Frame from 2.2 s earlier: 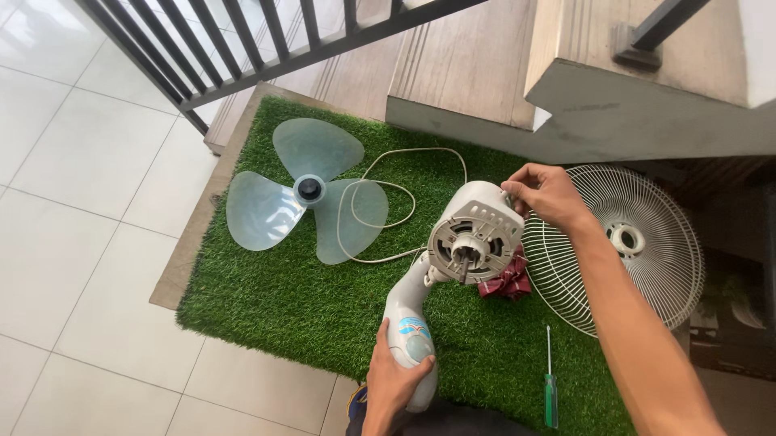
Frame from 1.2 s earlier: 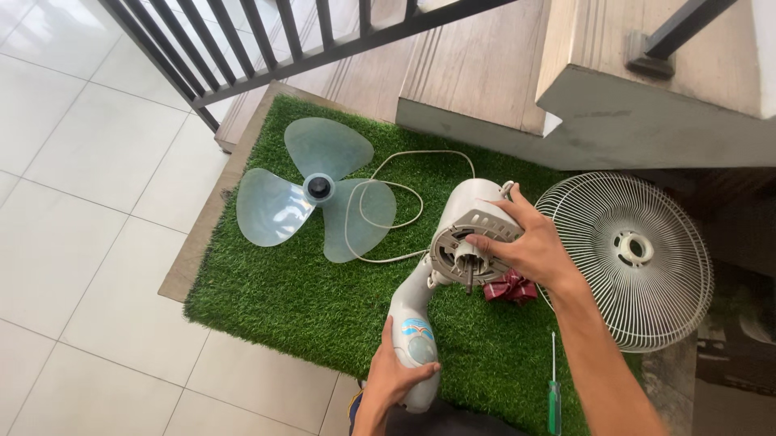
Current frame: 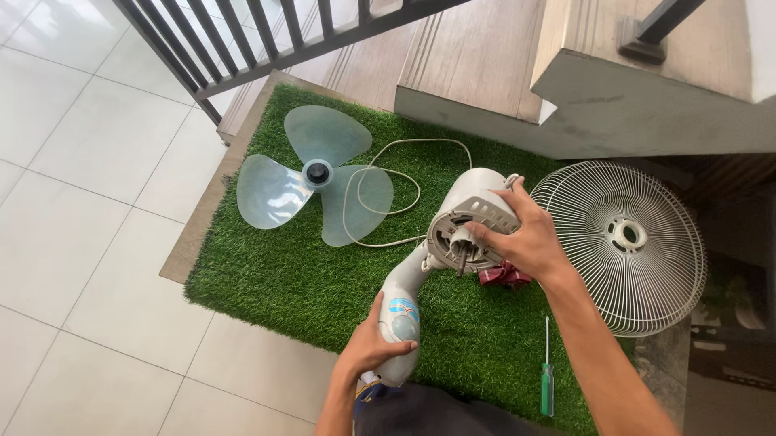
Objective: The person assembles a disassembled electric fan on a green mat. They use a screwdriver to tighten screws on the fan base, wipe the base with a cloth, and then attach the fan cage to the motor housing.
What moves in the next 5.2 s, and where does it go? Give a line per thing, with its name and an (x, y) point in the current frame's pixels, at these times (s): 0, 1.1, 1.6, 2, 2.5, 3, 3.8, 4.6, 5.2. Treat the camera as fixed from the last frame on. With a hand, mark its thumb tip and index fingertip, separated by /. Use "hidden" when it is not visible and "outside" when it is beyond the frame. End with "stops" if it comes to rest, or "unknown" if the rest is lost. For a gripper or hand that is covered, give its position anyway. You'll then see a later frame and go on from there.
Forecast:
white fan body with motor housing: (432, 260) (419, 253) (421, 277) (419, 288) (419, 288) (422, 280) (426, 288) (424, 281) (420, 280)
white plastic ring nut: (628, 234) (628, 234) (628, 234) (628, 234) (628, 234) (628, 234) (627, 242) (525, 281) (525, 281)
left hand: (412, 348)/(378, 291) (427, 339)/(385, 297) (436, 366)/(395, 335) (420, 375)/(391, 362) (415, 354)/(377, 326) (454, 275)/(440, 222) (458, 281)/(424, 216) (457, 276)/(421, 214) (452, 276)/(415, 216)
right hand: (468, 231)/(489, 196) (441, 207)/(457, 165) (432, 216)/(440, 197) (443, 226)/(447, 216) (469, 237)/(466, 223) (500, 263)/(495, 251) (605, 252)/(624, 238) (550, 289)/(562, 264) (584, 253)/(608, 239)

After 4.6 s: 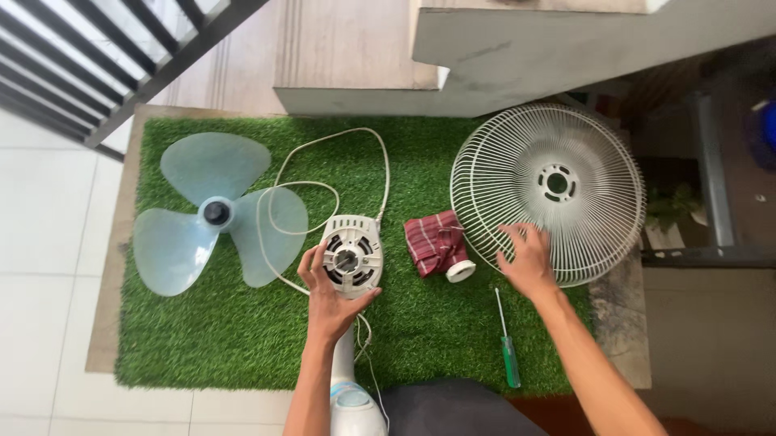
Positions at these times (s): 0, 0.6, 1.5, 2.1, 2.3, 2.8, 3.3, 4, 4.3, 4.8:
white wire fan cage: (552, 190) (545, 182) (593, 229) (454, 226) (405, 230) (347, 246) (356, 253) stops
left hand: (380, 293)/(322, 241) (376, 293)/(317, 244) (340, 288)/(294, 257) (301, 267)/(283, 237) (257, 274)/(248, 249) (223, 274)/(217, 248) (240, 281)/(235, 257) (243, 296)/(238, 269) (245, 296)/(240, 269) (249, 297)/(237, 273)
right hand: (492, 258)/(499, 228) (522, 206)/(544, 181) (607, 215)/(597, 211) (539, 212)/(492, 206) (524, 213)/(467, 207) (498, 244)/(477, 219) (483, 240)/(474, 217) (483, 237)/(483, 200) (482, 235)/(482, 197) (482, 228)/(487, 189)

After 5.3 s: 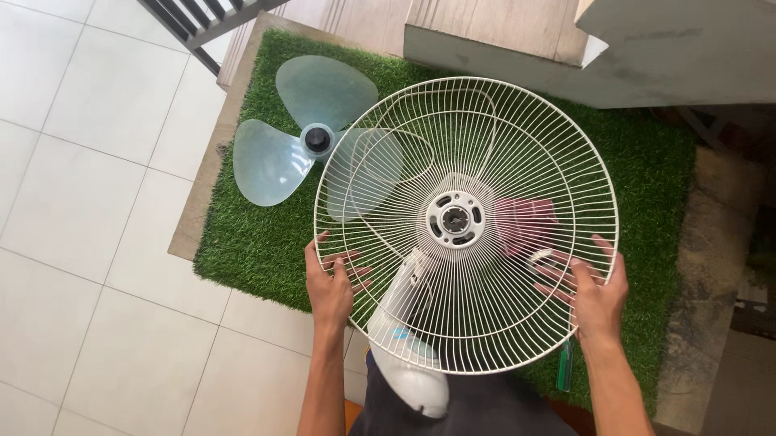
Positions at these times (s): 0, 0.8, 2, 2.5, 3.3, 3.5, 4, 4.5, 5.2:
white fan body with motor housing: (421, 259) (421, 259) (421, 259) (417, 259) (427, 267) (434, 271) (423, 264) (436, 273) (454, 275)
white wire fan cage: (457, 220) (456, 216) (454, 214) (455, 215) (476, 233) (466, 222) (459, 205) (304, 163) (286, 211)
left hand: (338, 256)/(327, 232) (339, 259)/(327, 235) (339, 254)/(327, 230) (338, 255)/(326, 230) (352, 258)/(339, 231) (344, 263)/(328, 234) (337, 275)/(318, 247) (232, 283)/(204, 270) (263, 310)/(234, 306)
right hand: (574, 261)/(594, 236) (576, 260)/(591, 232) (590, 259)/(587, 243) (420, 403)/(436, 341) (460, 406)/(460, 347) (492, 392)/(487, 353) (450, 389)/(459, 342) (495, 380)/(493, 348) (521, 368)/(507, 358)

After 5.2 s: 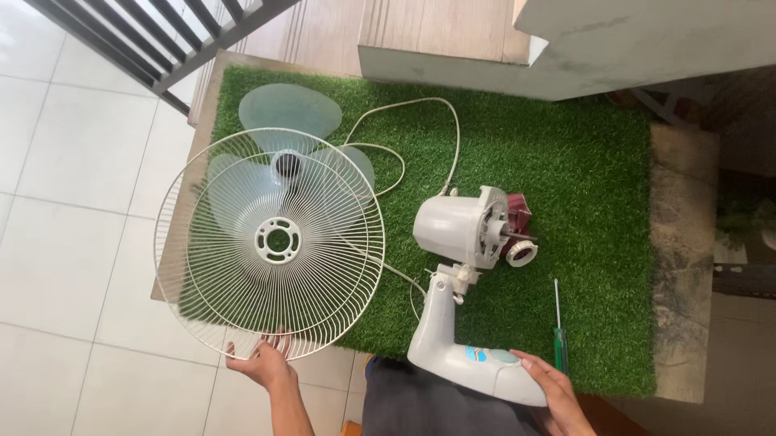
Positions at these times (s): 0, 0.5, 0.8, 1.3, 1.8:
white fan body with motor housing: (449, 279) (442, 279) (440, 275) (436, 268) (437, 266)
left hand: (264, 342)/(234, 342) (316, 291)/(280, 275) (474, 239)/(460, 188) (437, 201)/(443, 177) (431, 199)/(440, 173)
right hand: (527, 361)/(513, 354) (524, 357)/(515, 347) (526, 340)/(522, 329) (514, 339)/(512, 329) (515, 336)/(514, 325)

